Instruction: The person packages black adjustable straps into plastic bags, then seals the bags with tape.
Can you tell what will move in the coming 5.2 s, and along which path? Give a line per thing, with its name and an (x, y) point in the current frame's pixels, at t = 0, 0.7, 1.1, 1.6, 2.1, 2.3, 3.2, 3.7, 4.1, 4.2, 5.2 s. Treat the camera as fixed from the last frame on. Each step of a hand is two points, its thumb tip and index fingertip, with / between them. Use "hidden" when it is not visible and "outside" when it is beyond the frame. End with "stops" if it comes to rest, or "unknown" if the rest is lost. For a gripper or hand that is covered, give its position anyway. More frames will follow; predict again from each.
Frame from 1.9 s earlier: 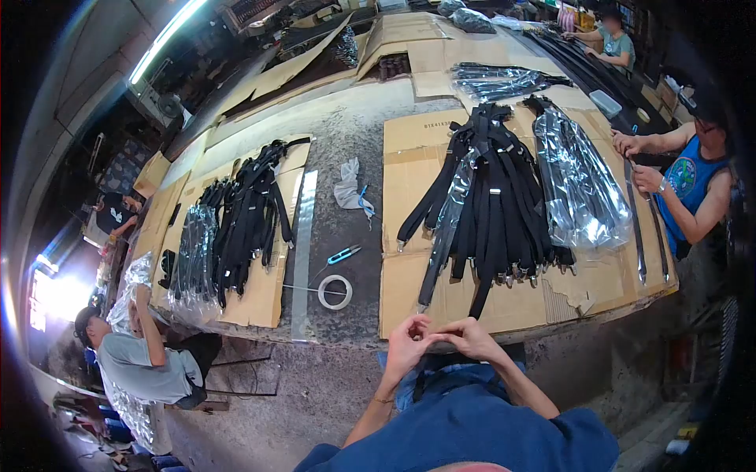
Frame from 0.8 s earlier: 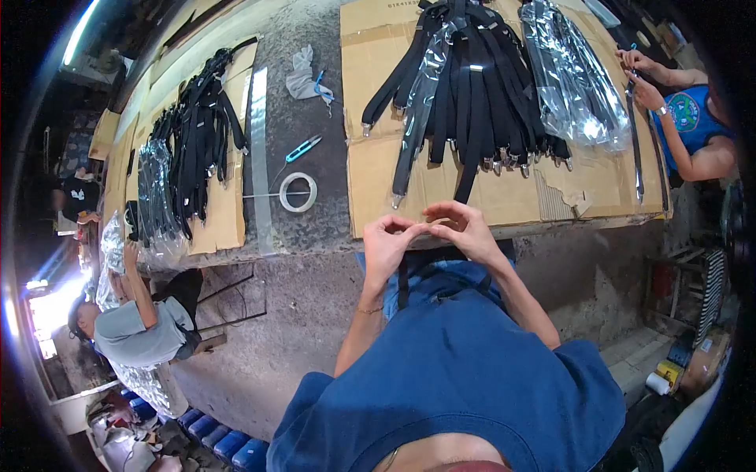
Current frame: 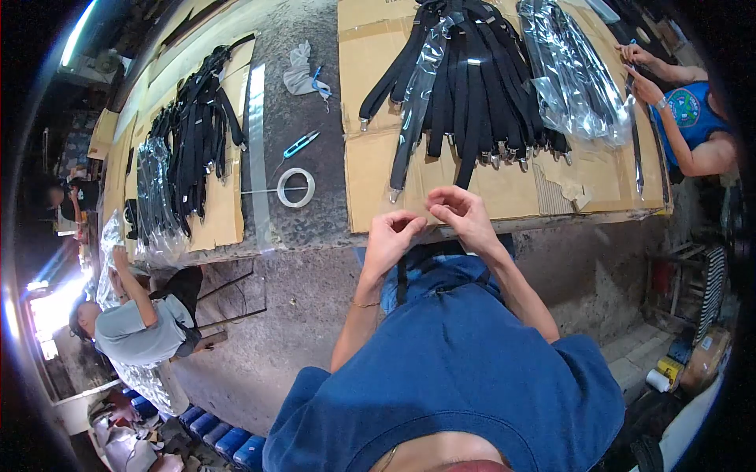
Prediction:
clear plastic sleeve bag: (426, 227) (426, 225) (423, 226) (424, 225) (429, 222) (430, 222) (443, 219) (449, 214) (451, 214) (455, 215) (455, 184)
left hand: (423, 221)/(424, 221) (423, 220)/(424, 218) (415, 194)/(418, 202) (424, 211)/(424, 207) (427, 206)/(429, 207) (428, 209)/(427, 208) (434, 196)/(441, 201) (447, 202)/(448, 197) (456, 197)/(458, 196) (459, 192)/(462, 192) (472, 127)/(475, 130)
right hand: (434, 207)/(432, 196) (435, 208)/(433, 189) (432, 221)/(431, 201) (433, 221)/(434, 202) (453, 202)/(468, 194) (454, 193)/(458, 186) (463, 177)/(463, 181) (461, 180)/(462, 180) (463, 178)/(464, 179) (466, 164)/(464, 166) (472, 82)/(469, 88)

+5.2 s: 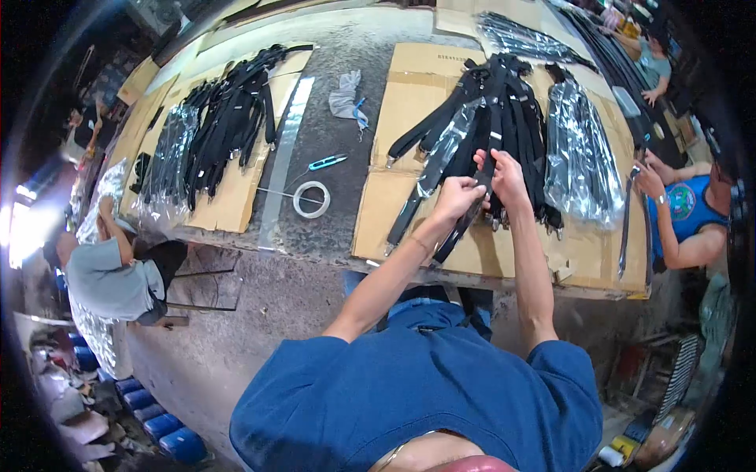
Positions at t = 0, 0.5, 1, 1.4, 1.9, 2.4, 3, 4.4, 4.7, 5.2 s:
black suspenders with metal clips: (494, 144) (494, 139) (493, 126) (491, 119) (494, 124) (501, 130) (512, 143) (657, 108) (664, 130) (619, 105)
clear plastic sleeve bag: (457, 234) (466, 236) (474, 225) (481, 223) (487, 205) (496, 195) (510, 194) (682, 171) (681, 180) (634, 141)
left hand: (484, 188)/(486, 191) (493, 171)/(494, 174) (497, 140)/(498, 143) (497, 130)/(498, 134) (496, 105)/(495, 107) (483, 104)/(475, 101) (503, 82)/(488, 72) (585, 208)/(594, 200) (603, 236)/(610, 227) (605, 220)/(608, 196)
right hand: (494, 150)/(490, 154) (498, 122)/(486, 122) (498, 100)/(492, 106) (488, 89)/(492, 96) (501, 90)/(498, 92) (504, 93)/(504, 83) (512, 84)/(512, 61) unknown

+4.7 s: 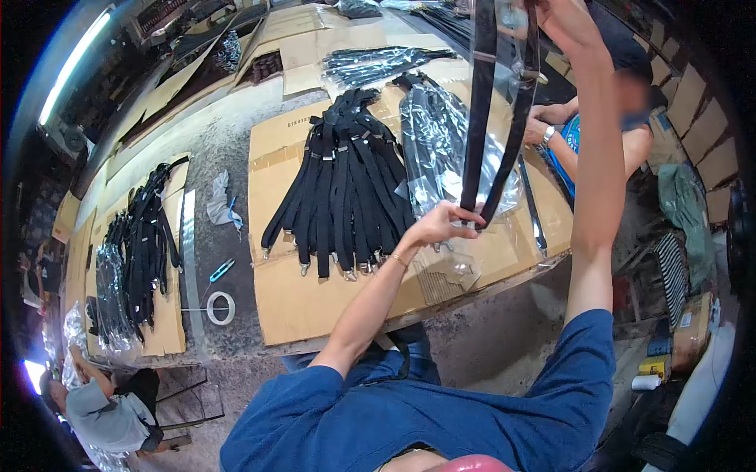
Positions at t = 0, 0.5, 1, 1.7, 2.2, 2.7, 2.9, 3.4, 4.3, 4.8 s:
black suspenders with metal clips: (482, 88) (450, 88) (433, 131) (415, 137) (415, 137) hidden hidden hidden hidden hidden
clear plastic sleeve bag: (514, 136) (471, 117) (445, 139) (409, 137) hidden hidden hidden hidden hidden hidden
black suspenders with metal clips: hidden hidden hidden hidden hidden (297, 187) (293, 190) (278, 201) (271, 237) (271, 237)
left hand: (476, 235)/(483, 220) (478, 214)/(476, 186) (466, 192)/(462, 173) (406, 228)/(399, 208) (281, 294)/(275, 290) (317, 270)/(308, 268) (309, 270)/(305, 269) (257, 282)/(265, 276) (250, 340)/(250, 343) (210, 366)/(214, 365)
right hand: outside (458, 17)/(454, 8) (424, 81)/(422, 71) (389, 83)/(392, 74) (325, 207)/(329, 195) (371, 151)/(382, 139) (370, 139)/(378, 141) (313, 124)/(317, 115) (347, 245)/(353, 235) (278, 308)/(280, 301)

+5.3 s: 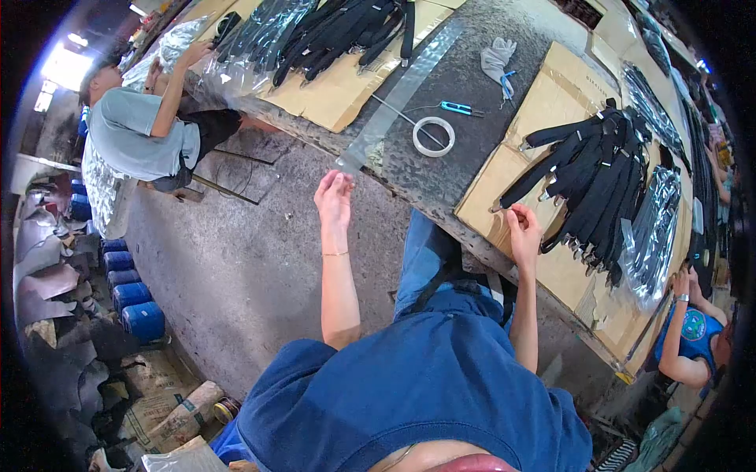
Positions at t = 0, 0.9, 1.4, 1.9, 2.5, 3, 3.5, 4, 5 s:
clear plastic sleeve bag: (396, 97) (400, 97) (400, 97) (396, 98) (399, 98) (392, 98) (366, 106) (324, 29) (461, 244)
left hand: (338, 174)/(336, 172) (338, 179)/(335, 181) (351, 170)/(354, 174) (337, 160)/(337, 164) (344, 174)/(337, 170) (327, 161)/(324, 160) (283, 120)/(271, 116) unknown
right hand: (511, 212)/(512, 207) (461, 204)/(462, 197) (460, 217)/(461, 212) (461, 218)/(461, 214) (460, 218)/(461, 213) (461, 218)/(462, 213) (460, 217)/(461, 213) (459, 218)/(460, 213) (468, 253)/(463, 252)

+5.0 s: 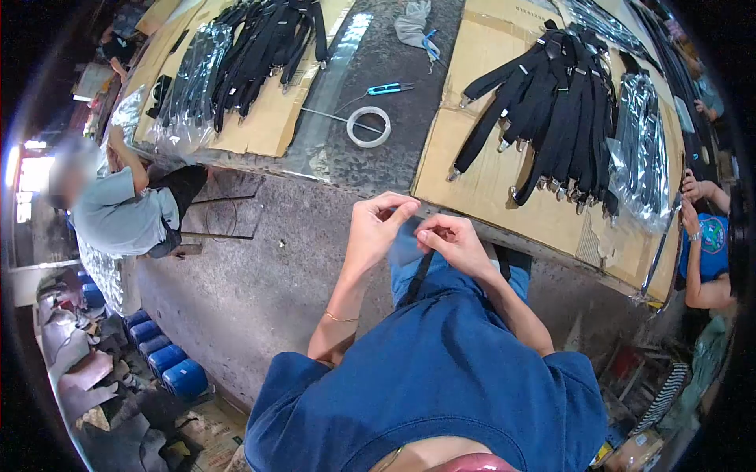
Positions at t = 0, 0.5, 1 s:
clear plastic sleeve bag: (408, 230) (421, 218) (430, 207)
left hand: (415, 206)/(416, 204) (421, 192)/(424, 192) (434, 190)/(431, 190)
right hand: (421, 235)/(417, 236) (434, 210)/(429, 208) (461, 157)/(469, 159)

